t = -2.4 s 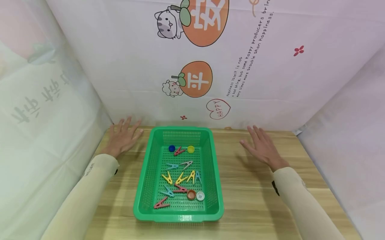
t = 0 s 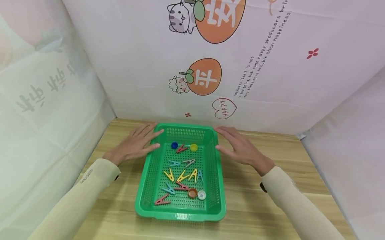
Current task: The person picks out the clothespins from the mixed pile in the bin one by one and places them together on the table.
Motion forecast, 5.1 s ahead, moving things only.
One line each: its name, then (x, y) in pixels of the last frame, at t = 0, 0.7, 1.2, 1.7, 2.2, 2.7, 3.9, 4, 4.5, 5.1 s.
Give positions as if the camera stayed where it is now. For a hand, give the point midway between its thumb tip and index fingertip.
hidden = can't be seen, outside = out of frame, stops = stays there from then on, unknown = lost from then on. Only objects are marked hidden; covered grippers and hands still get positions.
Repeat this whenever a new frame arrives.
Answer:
right hand: (219, 139) (198, 149) (186, 156) (178, 165) (170, 173) (166, 179) (164, 183) (164, 184) (165, 187) (166, 187)

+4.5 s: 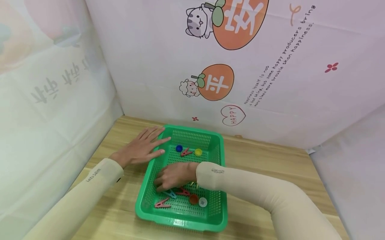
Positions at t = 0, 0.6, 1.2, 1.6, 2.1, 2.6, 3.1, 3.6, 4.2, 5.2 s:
light blue clothespin: (171, 194) (172, 195) (171, 192) (176, 188) (185, 180) (197, 169) (211, 157) (228, 148) (244, 152) (249, 161)
right hand: (168, 190) (169, 191) (173, 183) (181, 179) (193, 176) (207, 167) (220, 159) (238, 153) (253, 159) (256, 168)

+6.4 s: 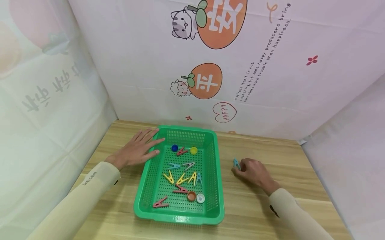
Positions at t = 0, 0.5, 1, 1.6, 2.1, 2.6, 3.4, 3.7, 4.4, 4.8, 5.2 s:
right hand: (242, 171) (242, 170) (241, 170) (241, 165) (235, 160) (218, 158) (193, 165) (189, 171) (187, 174) (186, 175) (186, 178)

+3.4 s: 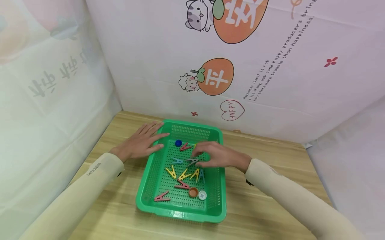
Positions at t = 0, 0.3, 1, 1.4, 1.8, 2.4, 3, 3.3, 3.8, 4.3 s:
yellow clothespin: (184, 175) (184, 175) (184, 175) (184, 175) (184, 175) (182, 175) (185, 167) (188, 163) (192, 159) (199, 156)
right hand: (198, 163) (193, 169) (191, 172) (190, 173) (190, 175) (190, 175) (192, 167) (195, 164) (201, 160) (208, 158)

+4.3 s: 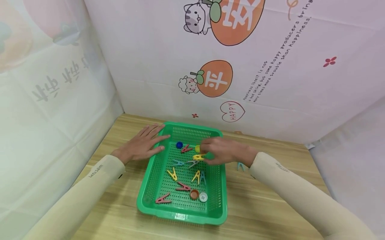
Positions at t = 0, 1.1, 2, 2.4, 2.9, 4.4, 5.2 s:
yellow clothespin: (199, 157) (236, 157) (255, 164) stops
right hand: (208, 159) (244, 161) (262, 168) (261, 169) (259, 168) stops

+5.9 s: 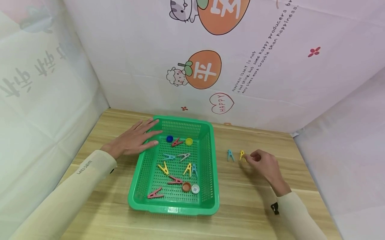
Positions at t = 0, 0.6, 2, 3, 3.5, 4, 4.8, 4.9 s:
right hand: (252, 157) (242, 152) (196, 157) (175, 160) (169, 165) (166, 166) (163, 166) (163, 166)

